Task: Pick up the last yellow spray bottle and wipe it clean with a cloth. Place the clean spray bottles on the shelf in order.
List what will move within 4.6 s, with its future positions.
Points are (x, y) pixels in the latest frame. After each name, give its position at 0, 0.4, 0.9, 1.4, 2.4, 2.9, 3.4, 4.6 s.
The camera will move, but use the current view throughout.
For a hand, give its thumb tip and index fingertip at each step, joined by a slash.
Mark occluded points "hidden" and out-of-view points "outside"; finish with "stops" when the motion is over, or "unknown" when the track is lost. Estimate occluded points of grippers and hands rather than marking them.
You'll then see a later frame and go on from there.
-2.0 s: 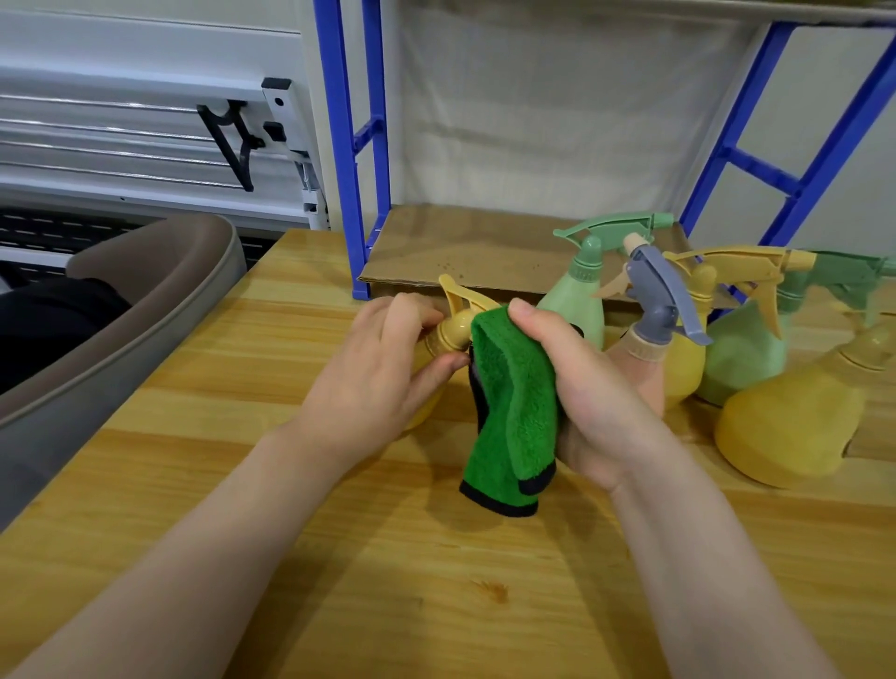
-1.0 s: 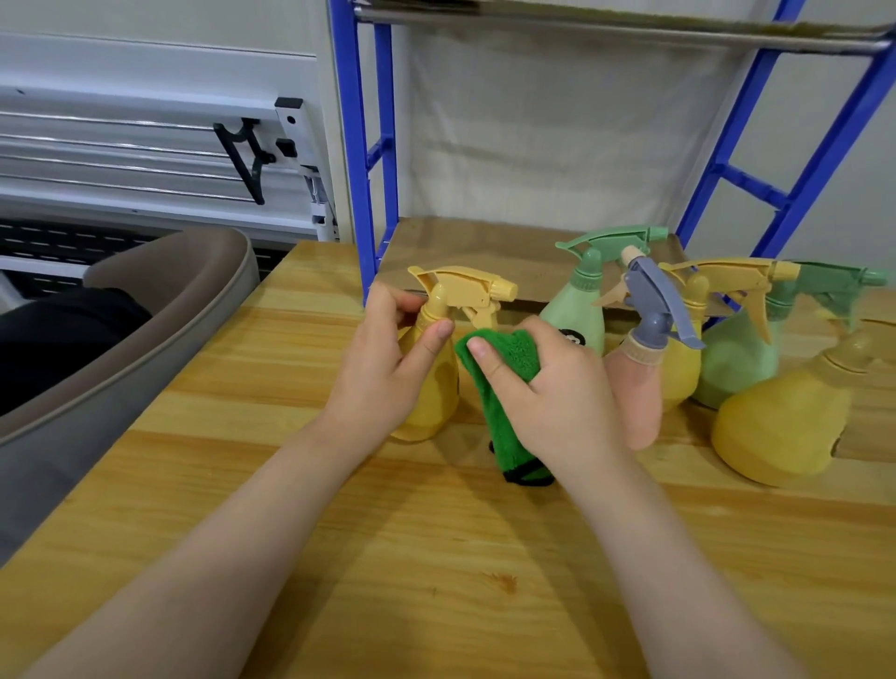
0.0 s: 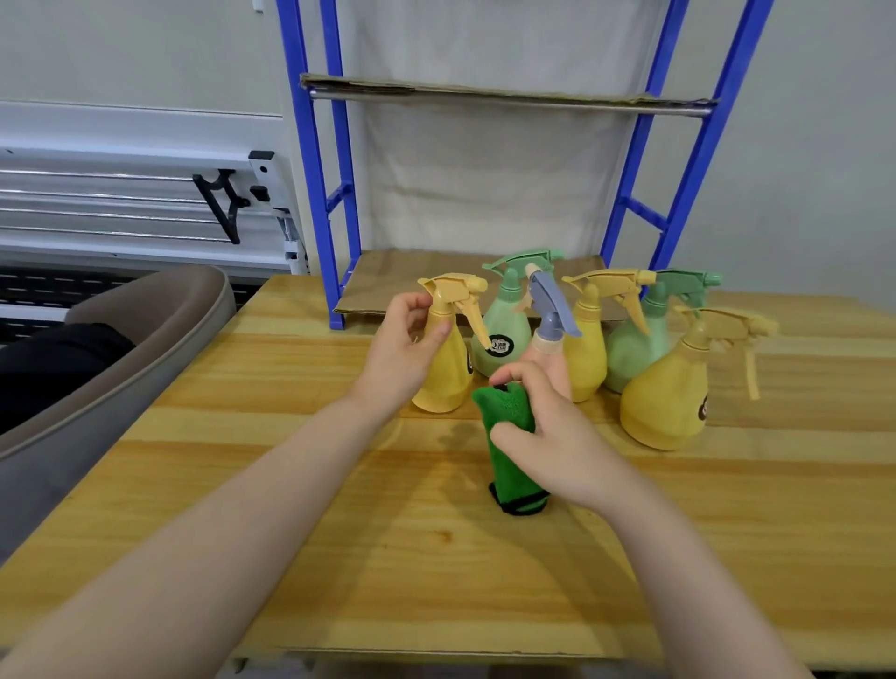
green cloth with black trim: (512, 459) (499, 455) (475, 456) (446, 442) (448, 459) (444, 433) (460, 423) (483, 413)
yellow spray bottle: (445, 357) (442, 376) stops
left hand: (448, 323)/(434, 303) (431, 375)/(426, 354) (428, 406)/(441, 419) (397, 363)/(418, 373) (435, 420)/(456, 417) (408, 374)/(438, 361) (450, 365)/(448, 329) (436, 270)/(432, 269)
right hand: (490, 425)/(487, 384) (496, 446)/(491, 388) (512, 434)/(500, 414) (482, 413)/(489, 431) (501, 419)/(492, 417) (488, 400)/(494, 402) (467, 364)/(463, 361) (532, 291)/(538, 279)

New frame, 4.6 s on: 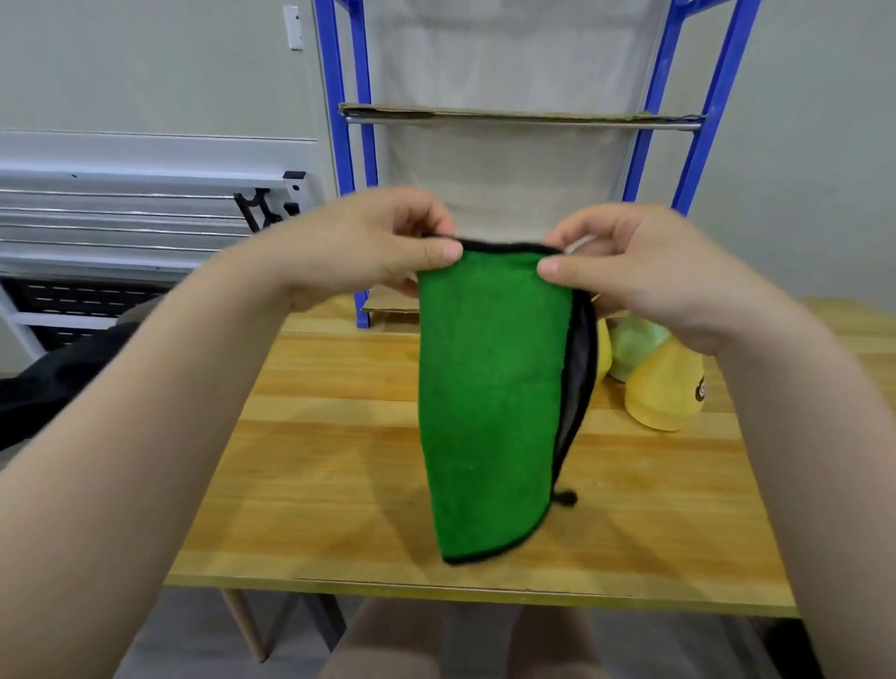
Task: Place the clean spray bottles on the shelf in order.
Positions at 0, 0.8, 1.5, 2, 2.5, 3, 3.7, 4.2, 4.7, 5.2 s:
green cloth with black trim: (497, 392) (485, 485) (564, 493) (781, 540) (770, 543) (785, 520) stops
yellow spray bottle: (463, 344) (463, 344) (463, 344) (463, 344) (463, 344) (463, 344) (429, 294) (415, 241) (406, 239) (410, 245)
left hand: (457, 254)/(454, 253) (443, 491)/(455, 476) (545, 518)/(541, 457) (771, 557)/(740, 491) (697, 483)/(681, 447) (456, 371)/(458, 371) (419, 331)/(411, 288) (405, 269)/(392, 245) (402, 269)/(392, 243) (427, 316)/(440, 301)
right hand: (536, 270)/(540, 260) (529, 490)/(525, 481) (606, 511)/(568, 473) (857, 572)/(785, 517) (768, 488)/(727, 462) (496, 375)/(493, 339) (426, 325)/(446, 287) (425, 262)/(429, 244) (423, 268)/(425, 247) (461, 338)/(442, 333)

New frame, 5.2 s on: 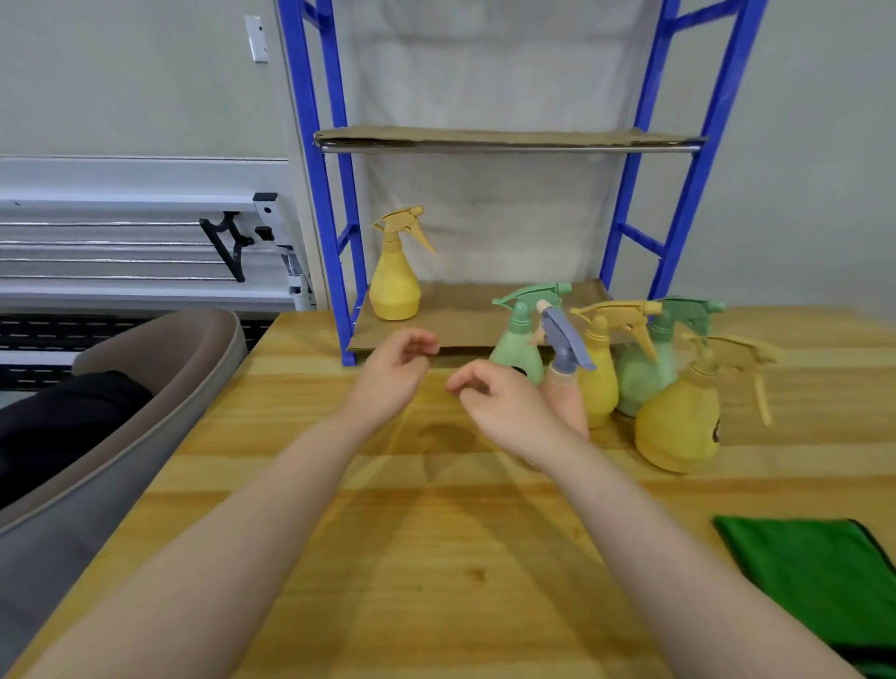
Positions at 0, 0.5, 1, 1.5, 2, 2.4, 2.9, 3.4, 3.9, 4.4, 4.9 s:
yellow spray bottle: (683, 413) (683, 413) (687, 413) (666, 454) (455, 412) (384, 338) (453, 288) (485, 271) stops
green spray bottle with round label: (517, 347) (517, 347) (517, 347) (517, 347) (517, 347) (517, 347) (517, 347) (517, 347) (517, 347) (515, 360) (515, 373)
left hand: (422, 362)/(435, 344) (628, 485)/(639, 450) (679, 463)/(648, 394) (674, 526)/(626, 429) (472, 486)/(423, 398) (401, 386)/(363, 331) (457, 325)/(423, 274) (461, 343)/(453, 322) (459, 342)/(454, 321) (517, 341)/(509, 314) (528, 353)/(526, 340)
right hand: (463, 391)/(442, 385) (686, 460)/(676, 469) (689, 455)/(715, 411) (686, 501)/(696, 439) (473, 464)/(486, 395) (416, 309)/(420, 301) (480, 247)/(483, 247) (503, 237)/(510, 242) (496, 240)/(509, 253) (569, 270)/(572, 282) (610, 329)/(596, 302)

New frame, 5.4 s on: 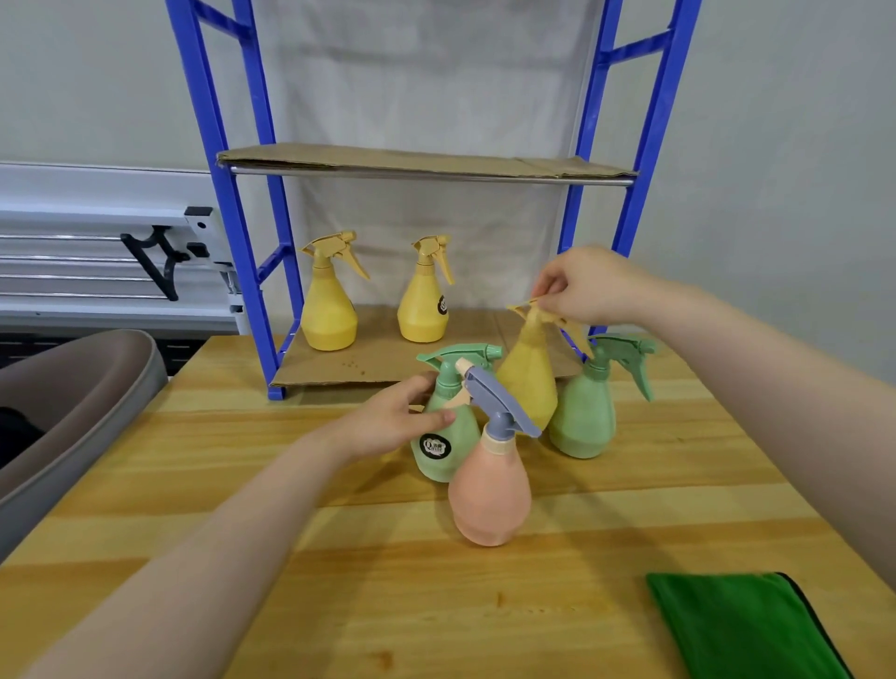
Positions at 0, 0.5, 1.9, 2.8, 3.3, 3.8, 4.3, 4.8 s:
yellow spray bottle: (529, 374) (526, 315) (525, 293) stops
green spray bottle with round label: (444, 427) (447, 425) (437, 407) (363, 139) (318, 70) (308, 85) stops
left hand: (457, 414)/(456, 387) (452, 414)/(459, 380) (452, 421)/(435, 384) (354, 162)/(341, 115) (310, 88)/(295, 62) (290, 95)/(281, 71) (288, 113)/(284, 67) (425, 276)/(448, 258)
right hand: (543, 299)/(534, 301) (543, 244)/(535, 247) (488, 371)/(479, 361) (381, 177)/(388, 169) (328, 97)/(350, 111) (314, 108)/(331, 123) (356, 104)/(365, 87) (454, 263)/(447, 246)

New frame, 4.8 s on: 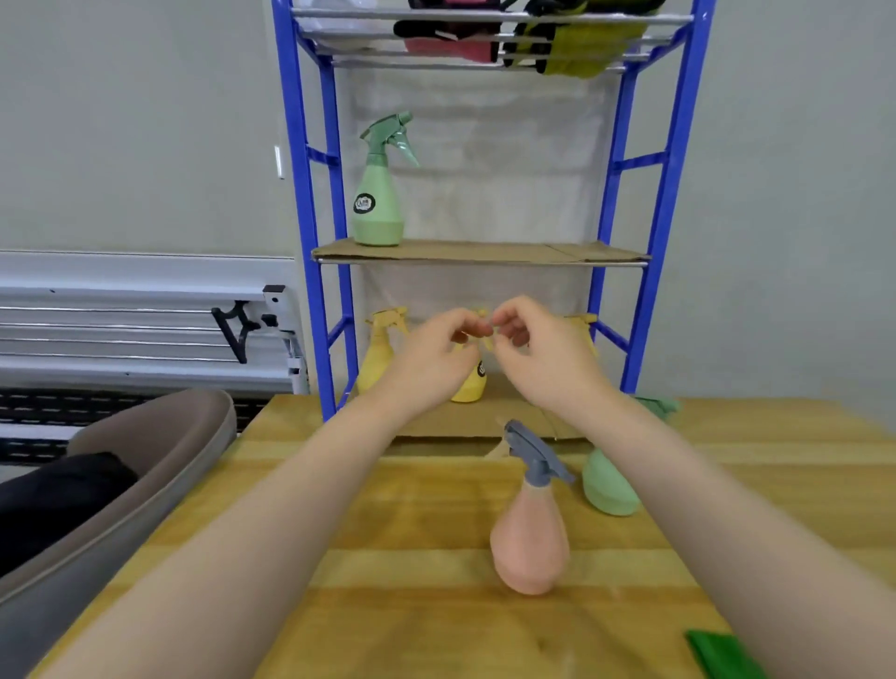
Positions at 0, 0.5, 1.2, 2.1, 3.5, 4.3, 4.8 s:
green spray bottle: (612, 476) (612, 476) (617, 467) (621, 354) (481, 197) stops
left hand: (473, 344)/(491, 330) (613, 432)/(587, 411) (605, 473)/(587, 446) (602, 406)/(606, 343) (476, 226)/(463, 209) (460, 238)/(444, 219) (473, 362)/(476, 332)
right hand: (496, 334)/(491, 321) (646, 499)/(651, 489) (610, 497)/(643, 460) (606, 389)/(639, 362) (470, 219)/(485, 221) (499, 235)/(513, 209) (521, 329)/(527, 299)

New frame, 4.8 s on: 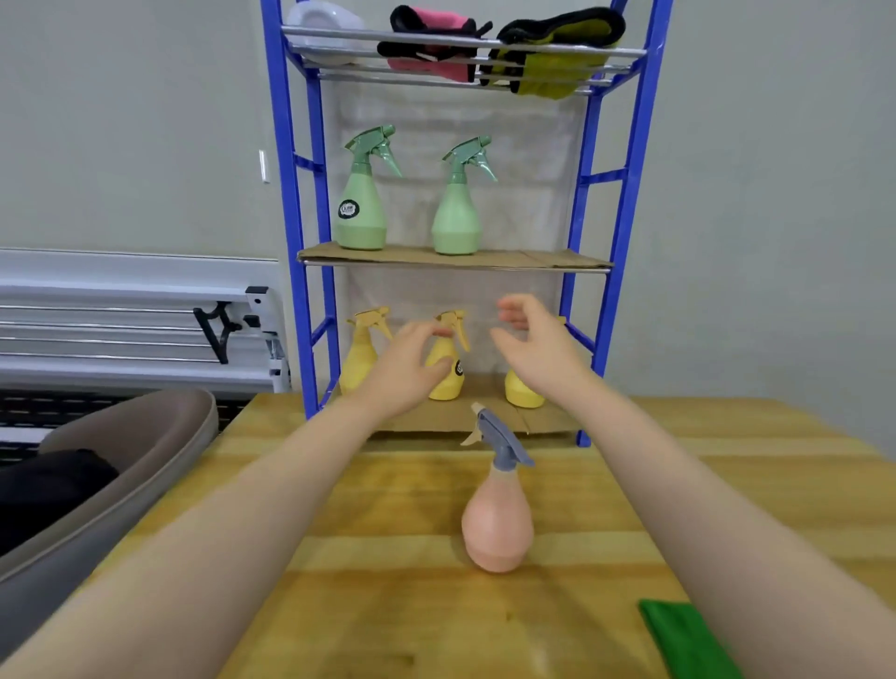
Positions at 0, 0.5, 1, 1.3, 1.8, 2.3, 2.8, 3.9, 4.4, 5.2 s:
pink spray bottle with blue-grey trigger: (498, 514) (498, 508) (500, 502) (520, 401) (546, 209) (550, 219) stops
left hand: (449, 357)/(452, 330) (457, 543)/(465, 495) (489, 549)/(475, 495) (503, 445)/(489, 396) (525, 241)/(507, 220) (527, 240)/(525, 244) (534, 241)/(533, 243) (434, 329)/(439, 302) (342, 424)/(338, 395) (338, 439)/(316, 408)
right hand: (492, 326)/(498, 299) (527, 519)/(510, 477) (492, 554)/(513, 482) (513, 446)/(532, 395) (539, 231)/(560, 207) (542, 235)/(560, 221) (526, 230)/(554, 219) (473, 333)/(476, 308) (411, 415)/(415, 391) (359, 393)/(384, 366)

